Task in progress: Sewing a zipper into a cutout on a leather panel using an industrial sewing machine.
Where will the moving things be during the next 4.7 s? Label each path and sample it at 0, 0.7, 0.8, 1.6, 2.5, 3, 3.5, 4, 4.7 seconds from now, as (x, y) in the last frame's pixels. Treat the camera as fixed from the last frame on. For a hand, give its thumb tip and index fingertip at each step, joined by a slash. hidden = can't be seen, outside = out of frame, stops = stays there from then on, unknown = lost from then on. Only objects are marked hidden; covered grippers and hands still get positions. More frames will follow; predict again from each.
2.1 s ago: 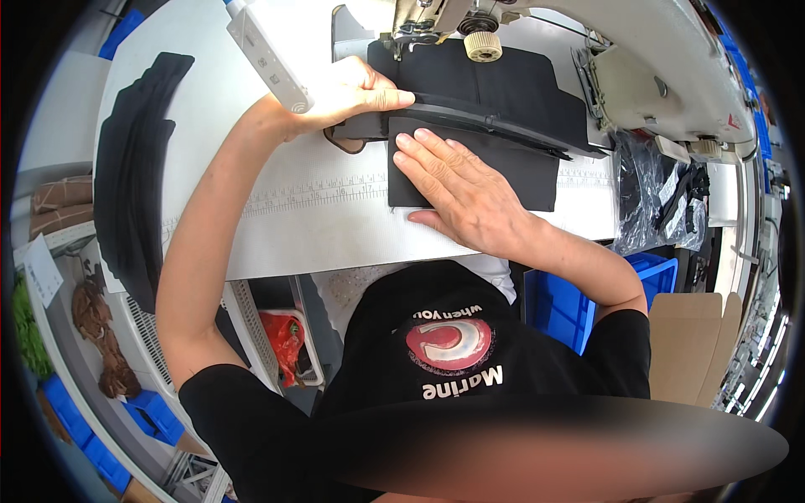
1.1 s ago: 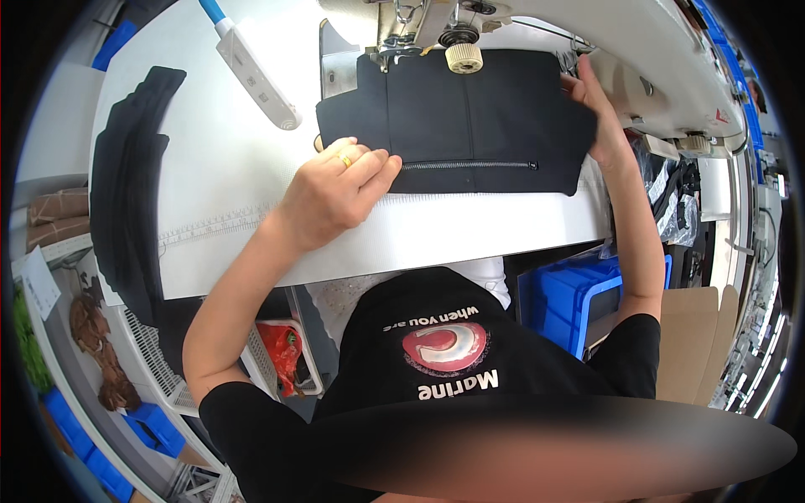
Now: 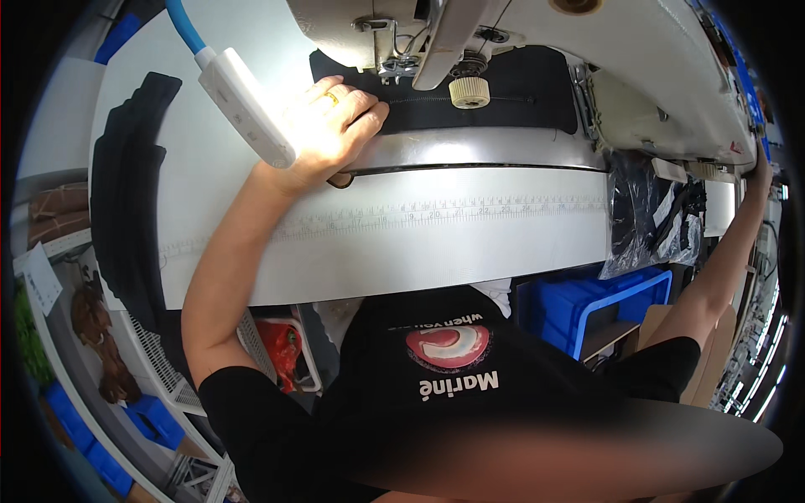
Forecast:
black leather panel with zipper: (447, 103) (446, 92) (446, 92) (447, 96) (446, 91) (449, 88) (450, 88) (448, 82) (448, 82)
left hand: (368, 122)/(378, 108) (361, 121)/(377, 97) (361, 121)/(377, 97) (361, 119)/(375, 94) (365, 116)/(382, 94) (368, 120)/(383, 99) (362, 120)/(380, 100) (364, 106)/(383, 93) (363, 93)/(380, 83)
right hand: (762, 142)/(753, 135) (763, 137)/(753, 129) (763, 136)/(753, 129) (760, 159)/(752, 145) (762, 172)/(764, 165) (412, 90)/(412, 81) (418, 105)/(407, 91) (423, 114)/(417, 99) (515, 104)/(495, 77)

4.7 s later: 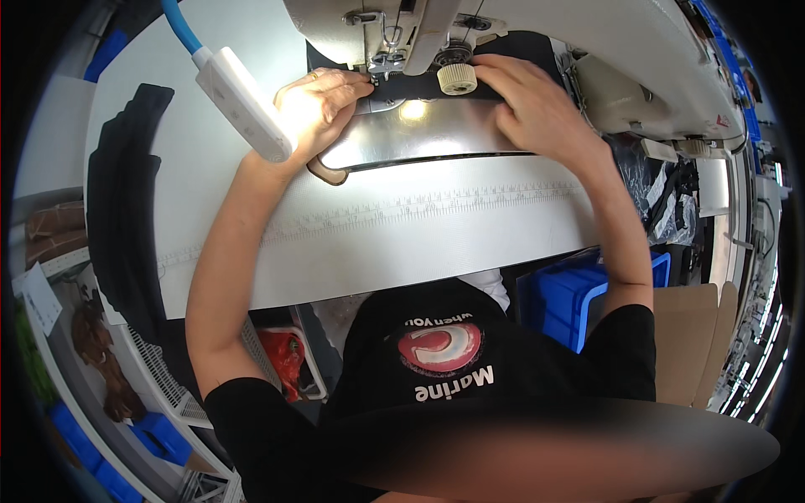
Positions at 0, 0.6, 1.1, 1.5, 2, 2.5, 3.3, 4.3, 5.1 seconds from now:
black leather panel with zipper: (434, 78) (445, 179) (446, 175) (444, 175) (444, 174) (443, 174) (447, 174) (443, 162) (447, 149)
left hand: (351, 94)/(367, 83) (367, 139)/(363, 109) (372, 146)/(382, 107) (384, 156)/(382, 110) (383, 160)/(385, 107) (384, 159)/(383, 107) (385, 159)/(382, 111) (369, 265)/(389, 221) (422, 210)/(406, 200)
right hand: (501, 96)/(480, 71) (421, 282)/(418, 260) (555, 140)/(570, 108) (745, 139)/(749, 139) (749, 110)/(742, 107) (746, 114)/(739, 109) (409, 138)/(397, 80) (467, 241)/(448, 216) (469, 262)/(470, 222)

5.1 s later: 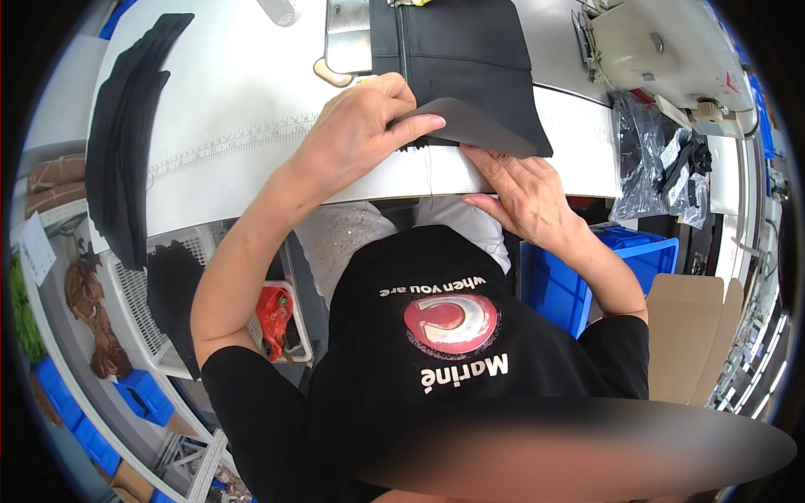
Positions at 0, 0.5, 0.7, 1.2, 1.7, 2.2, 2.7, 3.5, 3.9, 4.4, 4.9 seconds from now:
black leather panel with zipper: (459, 75) (449, 90) (451, 94) (451, 89) (454, 85) (453, 69) (447, 47) (441, 33) (440, 30) (441, 22) (443, 21)
left hand: (429, 126)/(413, 121) (387, 190)/(420, 147) (386, 192)/(422, 148) (410, 196)/(394, 159) (381, 73)/(380, 48) (389, 79)/(392, 41) (392, 74)/(393, 40) (396, 67)/(396, 35) (392, 60)/(397, 31) (393, 55)/(399, 26) (391, 49)/(396, 24)
right hand: (475, 201)/(478, 154) (452, 96)/(435, 66) (433, 83)/(415, 51) (449, 171)/(417, 139) (450, 174)/(410, 142) (445, 151)/(409, 120) (437, 111)/(410, 82) (433, 68)/(415, 39) (444, 3)/(424, 18) (438, 46)/(425, 28) unknown

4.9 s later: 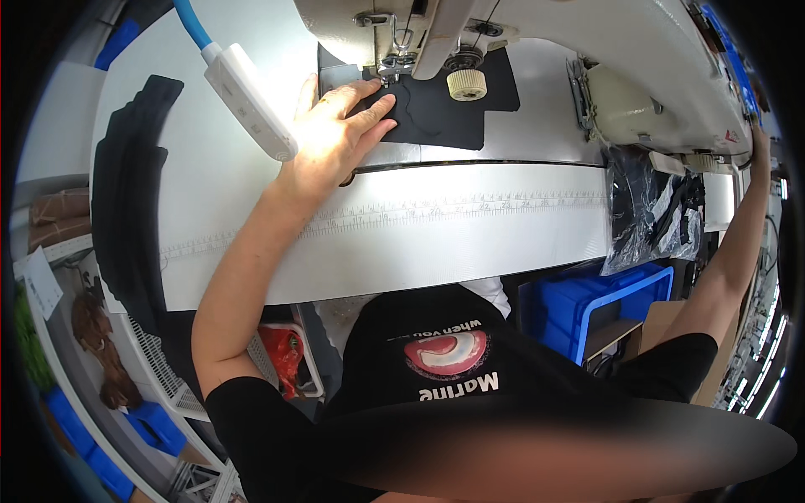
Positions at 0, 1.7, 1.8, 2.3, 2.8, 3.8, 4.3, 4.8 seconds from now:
black leather panel with zipper: (438, 91) (451, 103) (470, 125) (469, 145) (462, 146) (458, 132) stops
left hand: (387, 124)/(391, 97) (356, 118)/(374, 95) (354, 121)/(366, 95) (403, 155)/(401, 106) (401, 165)/(396, 115) (401, 149)/(393, 98) (407, 184)/(402, 123) (371, 166)/(403, 143)
right hand: (760, 119)/(754, 120) (530, 34)/(541, 31) (566, 116)/(578, 118) (583, 181)/(591, 180) unknown

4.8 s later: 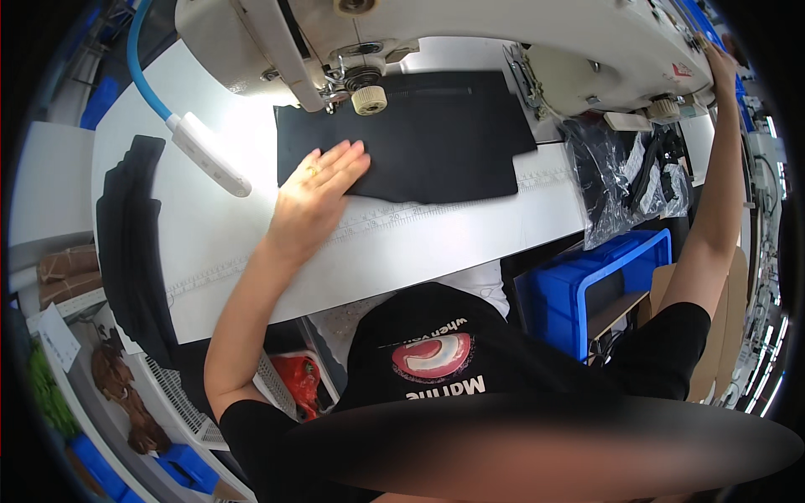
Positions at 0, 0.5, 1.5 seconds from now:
black leather panel with zipper: (405, 138) (414, 286) (416, 267)
left hand: (336, 188)/(359, 161) (350, 339)/(375, 315) (345, 246)/(336, 242)
right hand: (697, 30)/(700, 35) (699, 67)/(703, 55) (405, 184)/(397, 157)

